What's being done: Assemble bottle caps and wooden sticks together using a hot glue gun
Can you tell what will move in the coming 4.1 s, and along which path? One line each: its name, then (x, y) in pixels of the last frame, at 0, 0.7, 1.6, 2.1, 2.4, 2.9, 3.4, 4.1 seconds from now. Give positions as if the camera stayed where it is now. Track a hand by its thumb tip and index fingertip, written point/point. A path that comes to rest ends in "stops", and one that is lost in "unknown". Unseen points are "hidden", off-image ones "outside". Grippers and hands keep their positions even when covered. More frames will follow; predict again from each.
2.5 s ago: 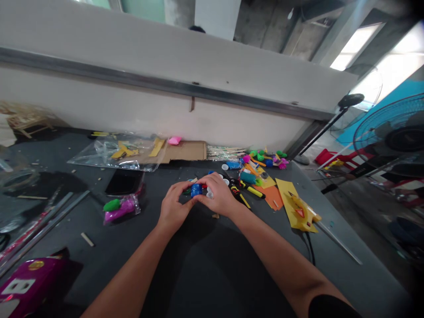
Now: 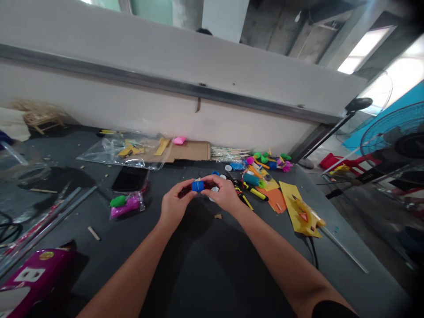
right hand: (202, 192)/(201, 181) (203, 195)/(198, 182) (198, 194)/(198, 183) (203, 185)/(201, 184) (198, 191)/(197, 185) (199, 194)/(194, 188) (202, 196)/(197, 179) (197, 197)/(199, 182)

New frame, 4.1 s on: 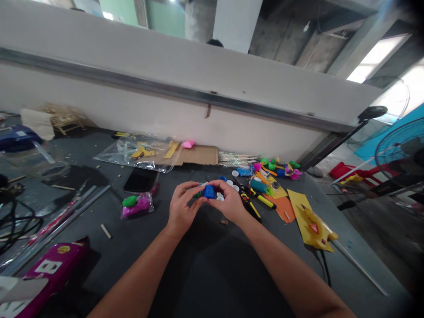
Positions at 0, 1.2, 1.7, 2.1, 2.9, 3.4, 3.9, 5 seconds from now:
joined pair of blue bottle caps: (209, 192) (220, 185) (199, 175) (179, 184) stops
left hand: (204, 197)/(204, 188) (182, 186)/(177, 176) (206, 206)/(198, 217) (151, 181)/(156, 195) (173, 184)/(175, 197) (202, 196)/(206, 195) (219, 211)/(209, 220) (219, 208)/(209, 218)
right hand: (206, 200)/(207, 186) (224, 184)/(219, 175) (199, 177)/(198, 173) (180, 191)/(180, 182) (178, 182)/(181, 184) (234, 178)/(230, 178) (229, 179)/(219, 176) (226, 177)/(221, 176)

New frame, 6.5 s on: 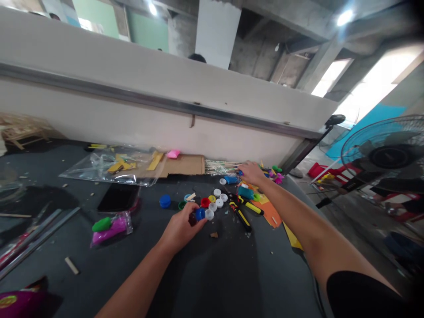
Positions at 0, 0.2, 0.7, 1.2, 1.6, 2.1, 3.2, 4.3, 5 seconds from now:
blue bottle cap: (199, 214) (200, 213) (197, 212) (202, 216) (202, 218) (202, 217) (204, 216) (203, 218) (183, 208)
blue bottle cap: hidden (249, 164) (225, 204) (216, 209) (212, 215) (210, 221) (211, 222) (211, 220) (201, 217)
left hand: (204, 220)/(199, 212) (204, 220)/(200, 210) (204, 215)/(199, 209) (202, 210)/(206, 217) (201, 211)/(204, 217) (209, 222)/(206, 213) (208, 220)/(206, 212) (203, 214)/(202, 223) (180, 202)/(186, 213)
right hand: (242, 176)/(238, 171) (246, 164)/(246, 161) (226, 199)/(217, 198) (220, 209)/(214, 202) (213, 220)/(215, 209) (209, 227)/(207, 215) (209, 227)/(205, 213) (206, 228)/(207, 212) (205, 222)/(204, 216)

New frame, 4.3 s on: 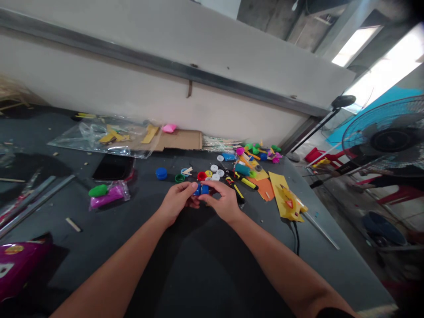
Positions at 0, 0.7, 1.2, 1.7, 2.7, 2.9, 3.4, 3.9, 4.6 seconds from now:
blue bottle cap: (198, 189) (178, 179) (185, 180) (187, 181) (198, 185) (198, 186) (200, 187) (202, 188) (202, 190)
blue bottle cap: (205, 189) (196, 188) (197, 187) (197, 187) hidden hidden hidden hidden hidden
yellow hot glue gun: (291, 201) (291, 201) (293, 199) (307, 195) (242, 189) (242, 191) (240, 196) (234, 198) (235, 198)
left hand: (198, 184)/(196, 193) (174, 172)/(181, 183) (182, 174)/(185, 183) (185, 177)/(187, 185) (196, 186)/(198, 180) (195, 185)/(199, 182) (199, 191)/(199, 182) (200, 193)/(201, 184) (201, 193)/(202, 185)
right hand: (200, 197)/(201, 182) (200, 193)/(199, 187) (290, 197)/(294, 201) (300, 202)/(298, 208) (233, 205)/(229, 200) (229, 208)/(227, 201) (227, 204)/(225, 207) (225, 205)/(223, 211) (225, 205)/(225, 214)

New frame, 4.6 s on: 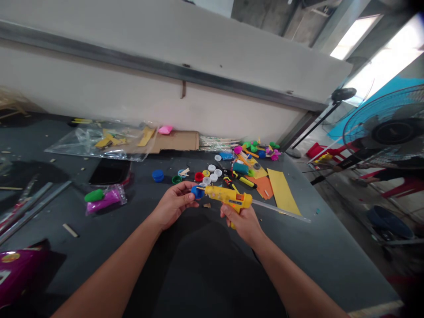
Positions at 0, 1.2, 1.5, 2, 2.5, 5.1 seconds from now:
blue bottle cap: (198, 191) (196, 189) (196, 188) (193, 187) stops
left hand: (196, 195)/(197, 187) (196, 194)/(196, 184) (195, 194)/(195, 183) (191, 190)/(192, 181) (193, 191)/(193, 183) (189, 188)/(189, 182)
right hand: (221, 206)/(222, 214) (223, 202)/(226, 211) (224, 202)/(225, 211) (223, 203)/(224, 210) (223, 202)/(225, 209) (220, 206)/(218, 205)

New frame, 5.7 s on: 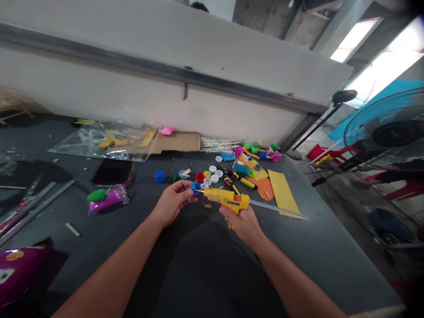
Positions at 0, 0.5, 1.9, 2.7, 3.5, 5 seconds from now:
blue bottle cap: (196, 188) (199, 191) (193, 186) (193, 186) (197, 194) (180, 176)
yellow hot glue gun: (229, 200) hidden (229, 199) (232, 197) (234, 197) (289, 197)
left hand: (195, 191)/(194, 185) (198, 193)/(197, 189) (193, 188)/(192, 184) (191, 188)/(191, 184) (195, 192)/(197, 192) (175, 179)/(176, 177)

